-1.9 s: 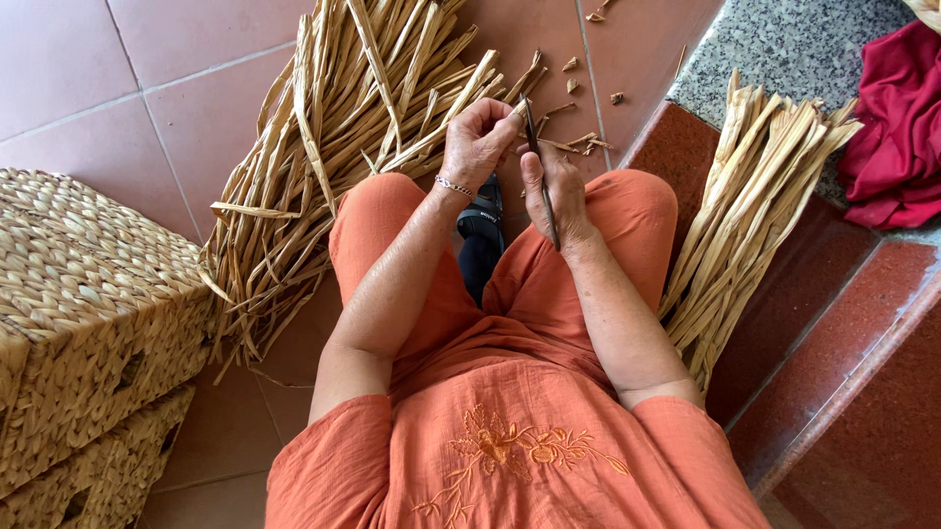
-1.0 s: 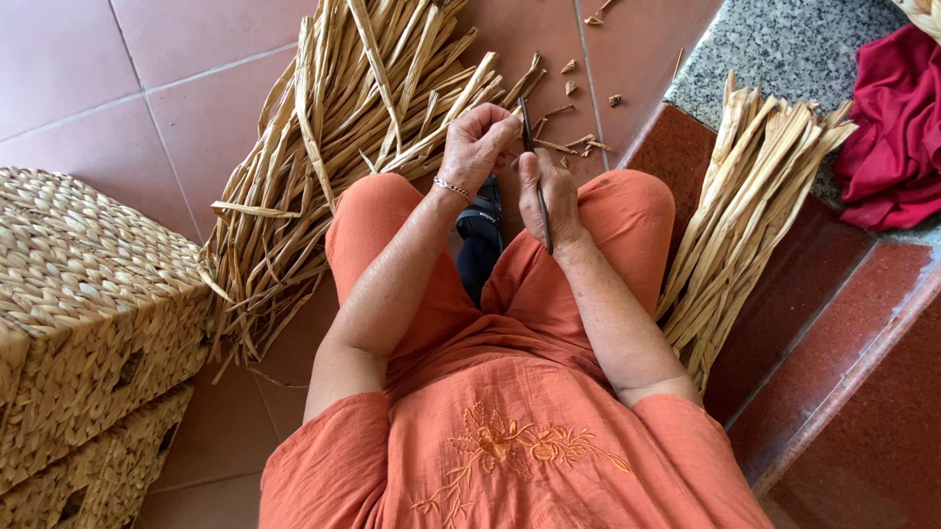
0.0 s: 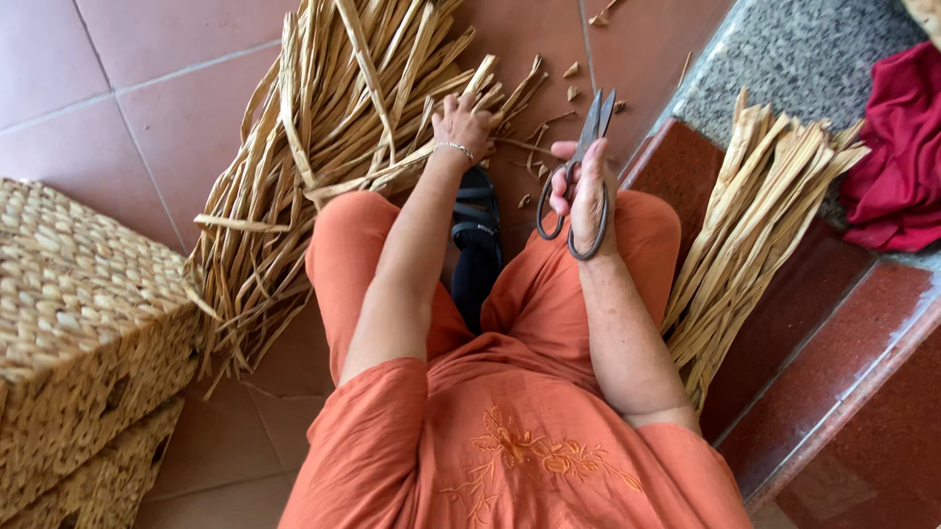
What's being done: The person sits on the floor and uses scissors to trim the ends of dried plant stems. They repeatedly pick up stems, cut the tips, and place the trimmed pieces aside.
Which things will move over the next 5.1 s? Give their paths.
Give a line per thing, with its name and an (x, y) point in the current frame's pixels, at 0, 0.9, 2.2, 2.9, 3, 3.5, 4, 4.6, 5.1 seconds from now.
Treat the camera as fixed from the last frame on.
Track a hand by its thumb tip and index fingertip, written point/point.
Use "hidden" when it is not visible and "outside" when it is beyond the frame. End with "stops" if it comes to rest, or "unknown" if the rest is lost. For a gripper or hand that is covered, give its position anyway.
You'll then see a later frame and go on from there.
dark metal scissors: (584, 162) (540, 177) (554, 168) (559, 167) (560, 166) (587, 136) (540, 174) (524, 180) (527, 188)
small bunch of dried stems: (462, 121) (490, 124) (445, 109) (385, 93) (382, 66) (540, 157) (500, 175) (461, 160) (463, 165)
left hand: (492, 134)/(494, 120) (515, 123)/(516, 127) (468, 100)/(464, 109) (401, 73)/(395, 70) (402, 66)/(403, 64) (512, 206)/(520, 201) (507, 134)/(506, 125) (487, 126)/(488, 125) (496, 133)/(499, 137)
right hand: (607, 144)/(559, 153) (531, 174)/(528, 151) (556, 154)/(528, 167) (566, 149)/(535, 163) (555, 148)/(535, 162) (552, 135)/(566, 122) (504, 184)/(517, 169) (510, 189)/(507, 164) (513, 185)/(513, 172)

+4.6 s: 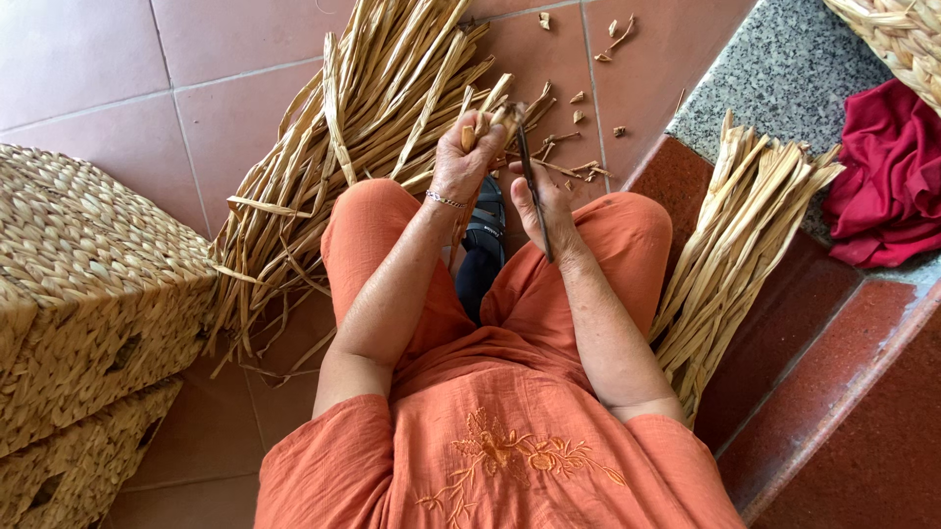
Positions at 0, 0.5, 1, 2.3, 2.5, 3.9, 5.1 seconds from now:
dark metal scissors: (529, 176) (532, 186) (531, 190) (566, 173) (562, 170) (554, 174) (531, 189)
small bunch of dried stems: (473, 159) (475, 163) (473, 166) (392, 150) (377, 154) (496, 182) (486, 191)
left hand: (499, 128)/(500, 129) (507, 135)/(509, 141) (510, 146)/(508, 154) (373, 88)/(373, 93) (353, 103)/(348, 105) (514, 139)/(512, 134) (508, 141)/(509, 145)
right hand: (516, 180)/(515, 165) (519, 179)/(520, 174) (522, 180)/(517, 180) (591, 151)/(546, 165) (581, 151)/(541, 166) (527, 177)/(530, 167) (524, 182)/(518, 174)

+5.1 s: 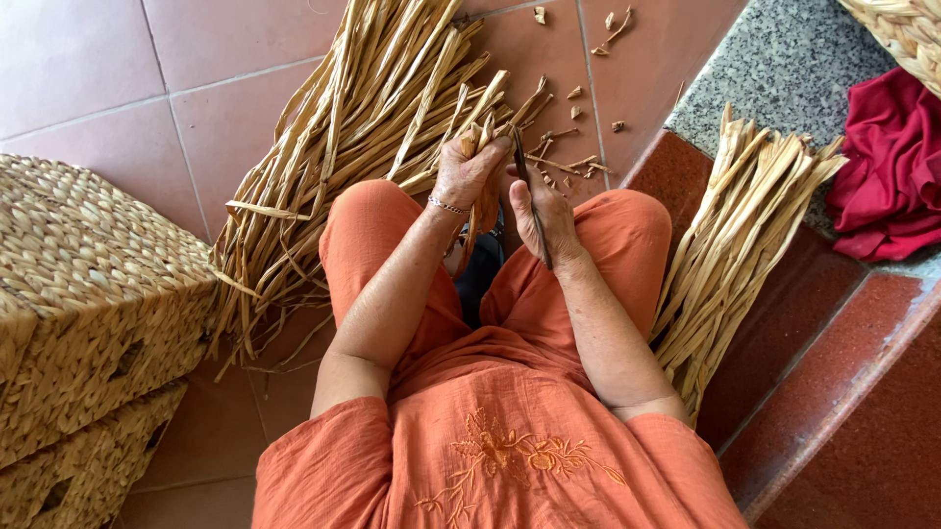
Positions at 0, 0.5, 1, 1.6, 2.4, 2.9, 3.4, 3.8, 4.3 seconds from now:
dark metal scissors: (528, 188) (525, 191) (533, 183) (570, 170) (577, 151) (546, 169) (534, 177) stops
small bunch of dried stems: (482, 191) (482, 194) (481, 198) (418, 157) (478, 187) (497, 178) (490, 181) stops
left hand: (503, 140)/(505, 144) (502, 142)/(501, 144) (508, 153)/(508, 156) (429, 117)/(418, 120) (499, 176)/(502, 168) (520, 135)/(522, 127) (510, 122)/(508, 121) (517, 135)/(509, 146) (508, 129)/(508, 132)
right hand: (519, 181)/(515, 173) (515, 182)/(522, 186) (532, 174)/(522, 195) (601, 147)/(546, 164) (549, 141)/(555, 134) (515, 174)/(529, 158) (518, 165)/(524, 153) (523, 170)/(523, 165) (520, 171)/(517, 164)

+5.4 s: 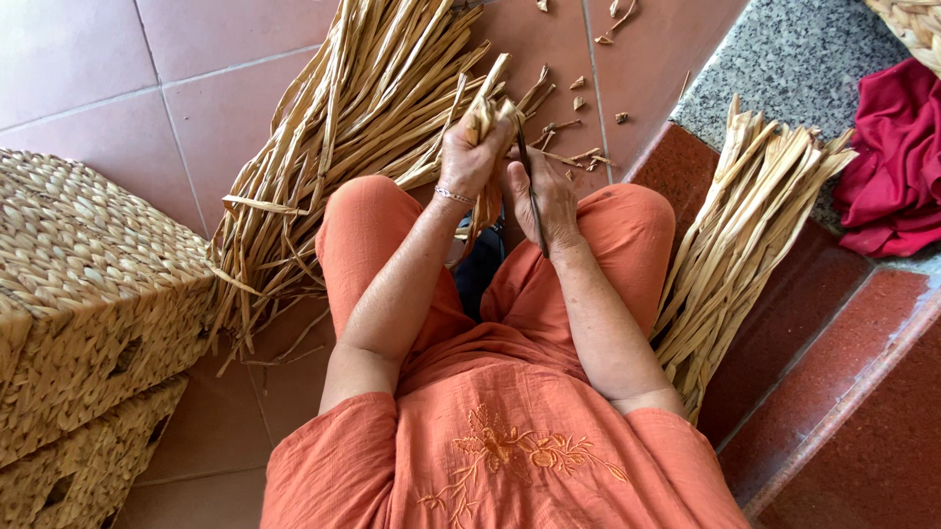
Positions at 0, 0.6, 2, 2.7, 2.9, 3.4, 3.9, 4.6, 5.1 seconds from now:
dark metal scissors: (529, 178) (526, 181) (526, 178) (524, 184) (523, 182) (552, 159) (537, 163) (668, 139) (763, 304)
small bunch of dried stems: (488, 185) (480, 186) (478, 187) (481, 196) (481, 194) (496, 208) (501, 192) (527, 152) (597, 202)
left hand: (507, 122)/(506, 126) (504, 128)/(507, 128) (499, 129)/(502, 124) (507, 143)/(510, 139) (506, 144)/(510, 139) (526, 169)/(525, 168) (495, 138)/(508, 106) (528, 221)/(538, 208) (462, 98)/(488, 94)
right hand: (517, 163)/(522, 152) (516, 168)/(517, 156) (511, 167)/(510, 146) (514, 173)/(520, 156) (513, 174)/(521, 153) (543, 149)/(533, 147) (505, 175)/(516, 152) (636, 111)/(634, 121) (748, 277)/(748, 276)

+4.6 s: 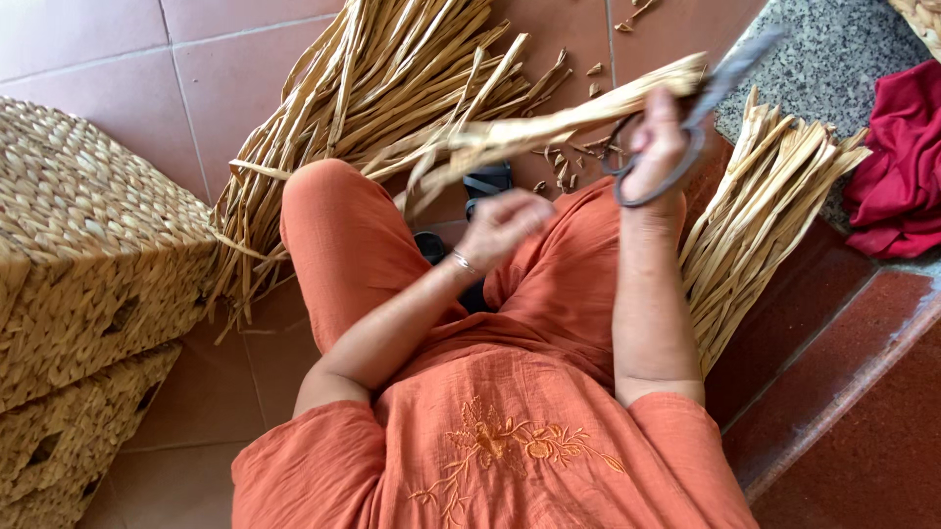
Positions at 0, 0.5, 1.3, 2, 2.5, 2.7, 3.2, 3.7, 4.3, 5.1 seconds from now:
dark metal scissors: (688, 121) (774, 289) (891, 389) (593, 222) (608, 152) (595, 157) (615, 135) (600, 143) (634, 149) (643, 152)
small bunch of dried stems: (544, 128) (610, 184) (633, 197) (479, 239) (468, 206) (464, 213) (464, 217) (460, 217) (466, 209) (469, 210)
left hand: (539, 201)/(550, 190) (480, 74)/(505, 73) outside/(369, 0) (479, 54)/(482, 58) (503, 102)/(501, 101) (504, 109)/(503, 109) (510, 124)/(506, 128) (511, 129)/(510, 119) (496, 112)/(490, 110) (501, 117)/(496, 113)
right hand: (658, 90)/(655, 101) (760, 262)/(760, 261) (916, 370)/(858, 373) (611, 215)/(583, 193) (613, 158)/(593, 119) (588, 160)/(581, 115) (566, 170)/(624, 81) (564, 147)/(609, 97) (635, 143)/(612, 117) (662, 151)/(617, 123)

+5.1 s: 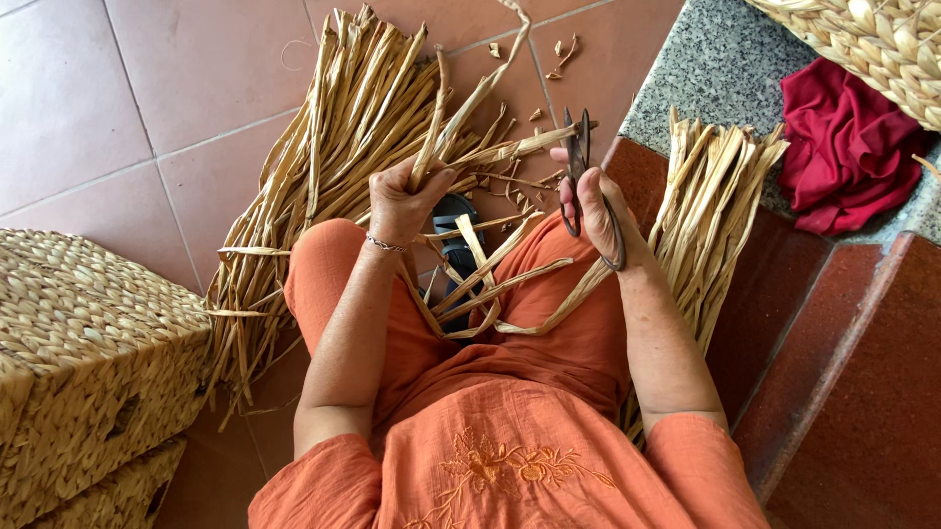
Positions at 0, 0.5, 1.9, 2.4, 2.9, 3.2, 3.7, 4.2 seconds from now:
dark metal scissors: (581, 179) (582, 185) (572, 187) (570, 191) (626, 167) (601, 171) (601, 175) (588, 188)
left hand: (452, 171)/(447, 168) (448, 170)/(442, 168) (440, 172)/(439, 165) (444, 174)/(443, 162) (438, 174)/(438, 168) (454, 193)/(453, 187) (459, 206)/(455, 202) (468, 203)/(452, 212)
right hand: (593, 176)/(556, 158) (583, 177)/(559, 158) (580, 181)/(544, 162) (577, 179)/(543, 169) (641, 151)/(583, 149) (589, 174)/(575, 133) (598, 185)/(568, 149) (573, 205)/(568, 152)

